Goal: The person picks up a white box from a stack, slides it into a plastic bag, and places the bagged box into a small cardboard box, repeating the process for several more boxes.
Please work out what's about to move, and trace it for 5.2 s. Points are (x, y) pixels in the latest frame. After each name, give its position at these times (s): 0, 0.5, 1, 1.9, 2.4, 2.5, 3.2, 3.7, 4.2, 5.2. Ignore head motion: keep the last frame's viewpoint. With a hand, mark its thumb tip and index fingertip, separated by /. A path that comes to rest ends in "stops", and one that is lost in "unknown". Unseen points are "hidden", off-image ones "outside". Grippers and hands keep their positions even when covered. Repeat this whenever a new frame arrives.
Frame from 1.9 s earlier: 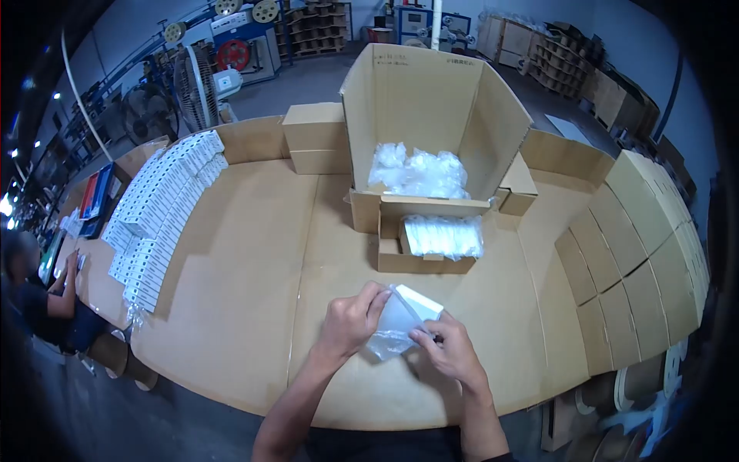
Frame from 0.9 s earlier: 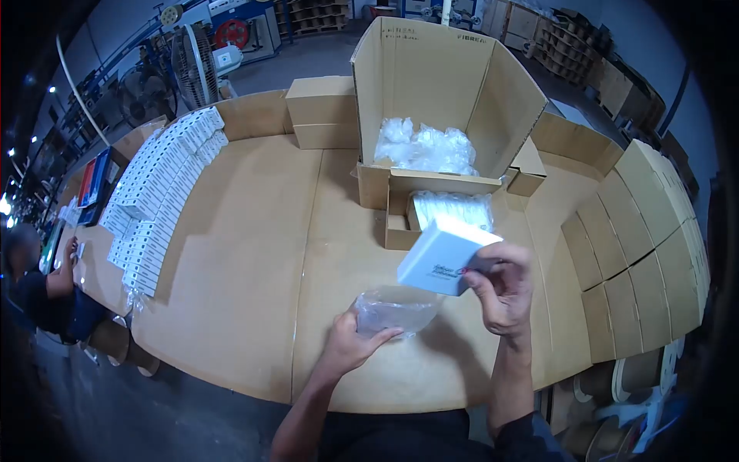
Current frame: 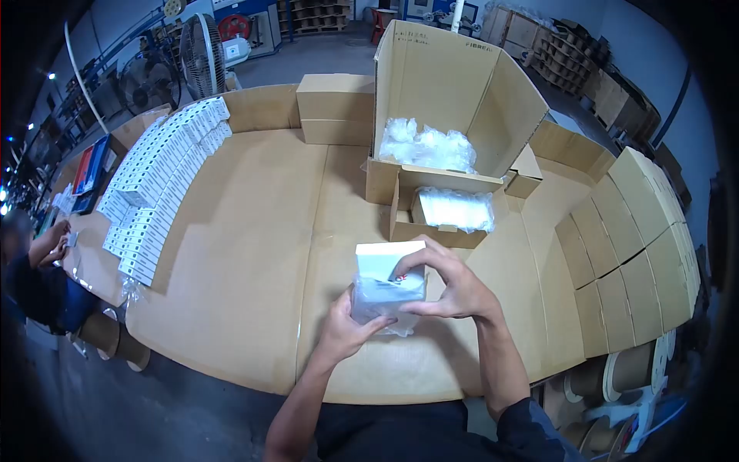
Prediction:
small white box: (389, 273) (388, 283) (391, 292) (403, 294) (398, 298) (392, 299) (398, 305) (404, 286) (424, 196) (421, 202)
clear plastic bag: (385, 307) (392, 314) (388, 309) (393, 290) (395, 295) (389, 294) (388, 301) (400, 289) (422, 192) (421, 200)
left hand: (394, 320)/(378, 284) (359, 290)/(372, 281) (352, 287)/(367, 272) (380, 292)/(365, 265) (366, 289)/(377, 290) (359, 286)/(372, 286) (387, 315)/(389, 289) (392, 293)/(382, 260) (390, 255)/(399, 217) (279, 300)/(262, 270)
right hand: (405, 304)/(402, 276) (410, 285)/(410, 249) (422, 283)/(412, 279) (406, 302)/(408, 282) (430, 283)/(418, 282) (430, 289)/(421, 283) (405, 315)/(404, 297) (427, 293)/(428, 284) (431, 217)/(436, 210) (386, 226)/(380, 201)

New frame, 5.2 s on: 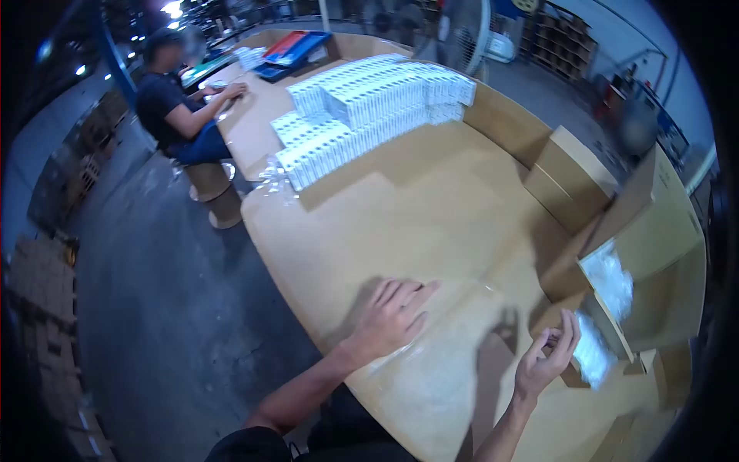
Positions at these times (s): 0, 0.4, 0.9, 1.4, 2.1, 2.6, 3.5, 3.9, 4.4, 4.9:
small white box: hidden (274, 167) (278, 160) (265, 180) (568, 329) (668, 315) (649, 256) (664, 268) (665, 293) (611, 396)
clear plastic bag: hidden hidden hidden hidden hidden hidden (631, 259) (644, 239) (652, 270) (567, 395)
left hand: (422, 316)/(434, 285) (284, 235)/(274, 202) (297, 185)/(272, 150) (281, 202)/(263, 176) (528, 332)/(532, 310) (604, 241)/(602, 241) (642, 230)/(638, 228) (652, 208)/(645, 209) (660, 271)/(652, 256) (566, 374)/(553, 374)
right hand: (548, 331)/(562, 309) (360, 244)/(357, 212) (296, 181)/(293, 152) (301, 177)/(304, 144) (560, 339)/(552, 333) (655, 329)/(656, 319) (636, 258)/(639, 252) (644, 269)/(655, 261) (650, 299)/(651, 295) (590, 408)/(580, 407)

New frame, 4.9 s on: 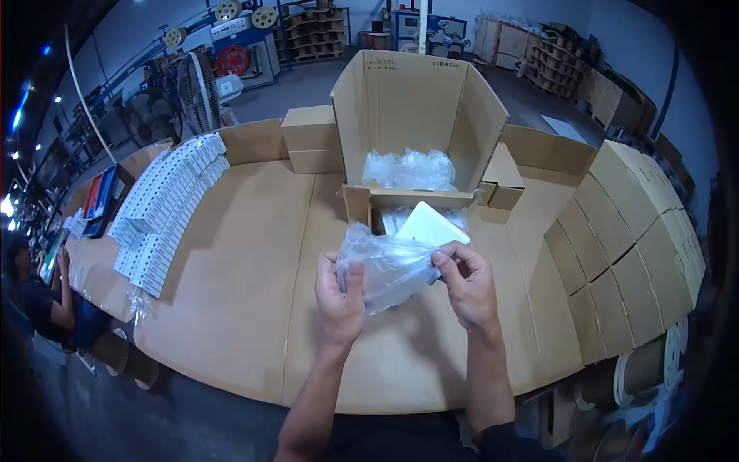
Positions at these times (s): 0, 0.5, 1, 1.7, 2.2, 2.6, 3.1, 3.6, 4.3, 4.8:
small white box: (432, 231) (387, 310) (398, 316) (404, 327) (414, 305) (429, 280) (377, 301) (370, 303) (349, 304) (359, 318)
clear plastic bag: (387, 268) (355, 327) (377, 329) (375, 334) (371, 309) (374, 326) (368, 333) (367, 328) (351, 330) (359, 313)
left hand: (351, 257)/(353, 266) (309, 312)/(317, 304) (364, 330)/(361, 320) (356, 296)/(350, 290) (377, 335)/(358, 299) (372, 344)/(355, 319) (371, 345)/(350, 318) (371, 344)/(345, 312) (322, 317)/(330, 301) (323, 312)/(338, 299)
right hand: (431, 256)/(427, 264) (375, 336)/(377, 327) (384, 339)/(390, 331) (394, 344)/(397, 343) (398, 326)/(400, 323) (448, 291)/(460, 273) (401, 300)/(422, 288) (385, 294)/(399, 286) (380, 307)/(385, 287) (385, 308)/(389, 306)

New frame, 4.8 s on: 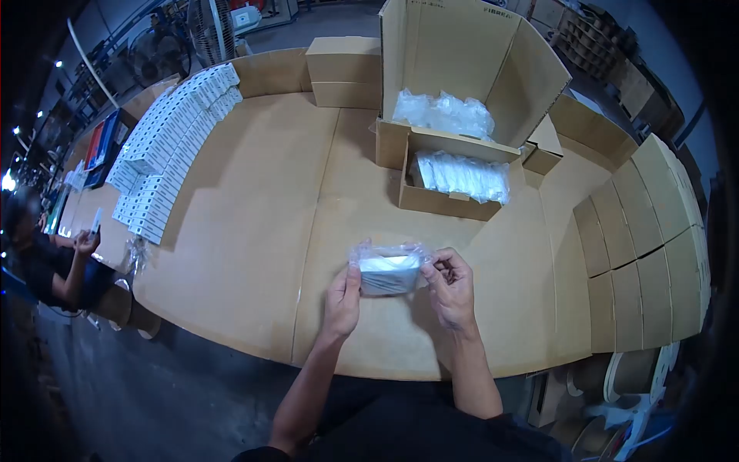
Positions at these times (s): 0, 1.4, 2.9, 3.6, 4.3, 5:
small white box: (389, 274) (395, 274) (437, 167) (414, 157) (415, 168) (415, 168)
clear plastic bag: (390, 268) (395, 264) (435, 165) (415, 153) (415, 167) (415, 167)
left hand: (348, 264)/(364, 248) (367, 257)/(380, 253) (383, 187)/(402, 157) (358, 203)/(382, 172) (338, 212)/(345, 175) (150, 218)/(137, 198)
right hand: (422, 265)/(426, 263) (402, 281)/(404, 260) (447, 185)/(456, 176) (408, 168)/(414, 167) (399, 209)/(397, 185) (189, 200)/(168, 174)

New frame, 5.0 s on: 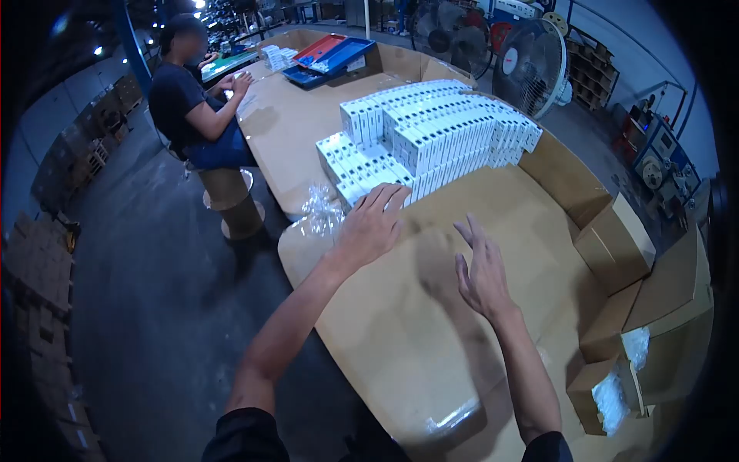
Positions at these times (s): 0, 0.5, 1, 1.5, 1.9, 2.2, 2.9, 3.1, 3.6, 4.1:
small white box: (405, 149) (407, 144) (402, 165) (607, 349) hidden (678, 382) (680, 377) (687, 358) (681, 375) (602, 458)
clear plastic bag: hidden hidden hidden hidden hidden hidden (656, 326) (665, 330) (659, 375) (585, 447)
left hand: (399, 224)/(406, 192) (396, 156)/(409, 128) (385, 182)/(395, 168) (559, 357)/(577, 358) (645, 369)/(647, 361) (599, 360)/(605, 352) (657, 332)/(651, 327) (663, 340)/(660, 337) (658, 359)/(650, 369) (590, 448)/(589, 436)
right hand: (464, 259)/(472, 218) (438, 155)/(439, 111) (449, 162)/(453, 118) (594, 363)/(597, 339) (661, 404)/(663, 395) (664, 395)/(666, 386) (666, 386)/(672, 374) (673, 358)/(680, 348) (670, 380)/(665, 378) (594, 461)/(581, 455)

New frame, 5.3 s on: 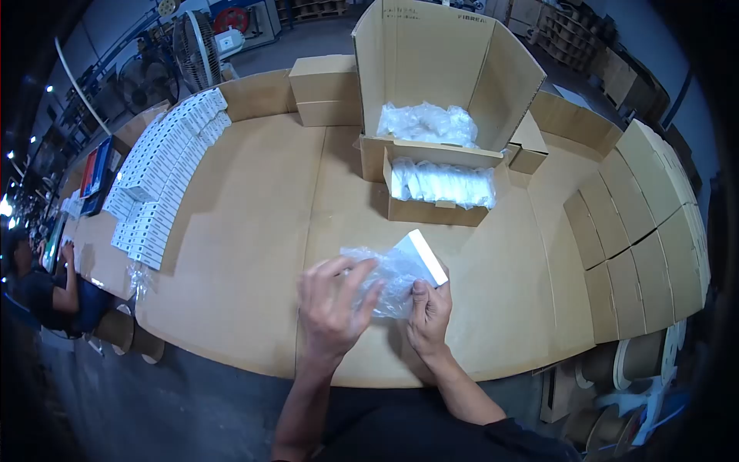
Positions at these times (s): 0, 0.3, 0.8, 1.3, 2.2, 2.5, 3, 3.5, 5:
small white box: (416, 261) (422, 262) (428, 271) (448, 262) (417, 249) (418, 264) (395, 274) (387, 265) (394, 281)
clear plastic bag: (385, 284) (395, 288) (384, 299) (390, 285) (393, 296) (396, 303) (390, 301) (384, 289) (394, 275)
left hand: (375, 278)/(363, 260) (398, 273)/(393, 260) (380, 238)/(378, 238) (398, 306)/(378, 273) (392, 314)/(378, 287) (395, 313)/(380, 286) (370, 291)/(377, 274) (348, 277)/(363, 264) (364, 263)/(376, 268)
right hand: (415, 281)/(404, 288) (415, 283)/(406, 279) (410, 299)/(419, 297) (443, 281)/(441, 268) (436, 257)/(462, 247) (438, 263)/(461, 248) (405, 255)/(417, 246) (416, 278)/(418, 272) (407, 290)/(401, 275)

